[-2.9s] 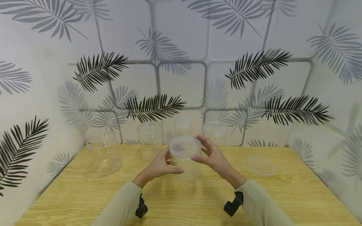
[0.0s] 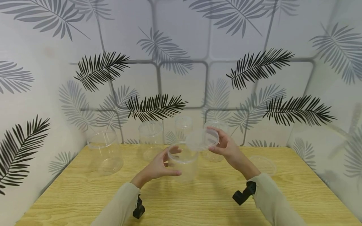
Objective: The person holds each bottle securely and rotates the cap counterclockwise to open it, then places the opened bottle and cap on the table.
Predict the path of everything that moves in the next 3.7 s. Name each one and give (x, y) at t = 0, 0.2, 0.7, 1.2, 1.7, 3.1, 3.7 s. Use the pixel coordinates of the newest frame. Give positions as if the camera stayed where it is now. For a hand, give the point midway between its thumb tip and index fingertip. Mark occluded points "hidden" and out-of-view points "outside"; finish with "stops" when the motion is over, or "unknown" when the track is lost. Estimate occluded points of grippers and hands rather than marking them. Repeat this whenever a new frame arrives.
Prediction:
short clear plastic jar: (183, 163) (181, 162) (177, 165) (175, 165) stops
round translucent plastic lid: (202, 139) (210, 139) (225, 150) (236, 163) (243, 172) (248, 180) (248, 181)
left hand: (181, 155) (179, 155) (175, 158) (173, 159) (173, 158) (170, 157) (164, 156)
right hand: (206, 135) (213, 135) (225, 142) (232, 153) (235, 161) (234, 167) (224, 149)

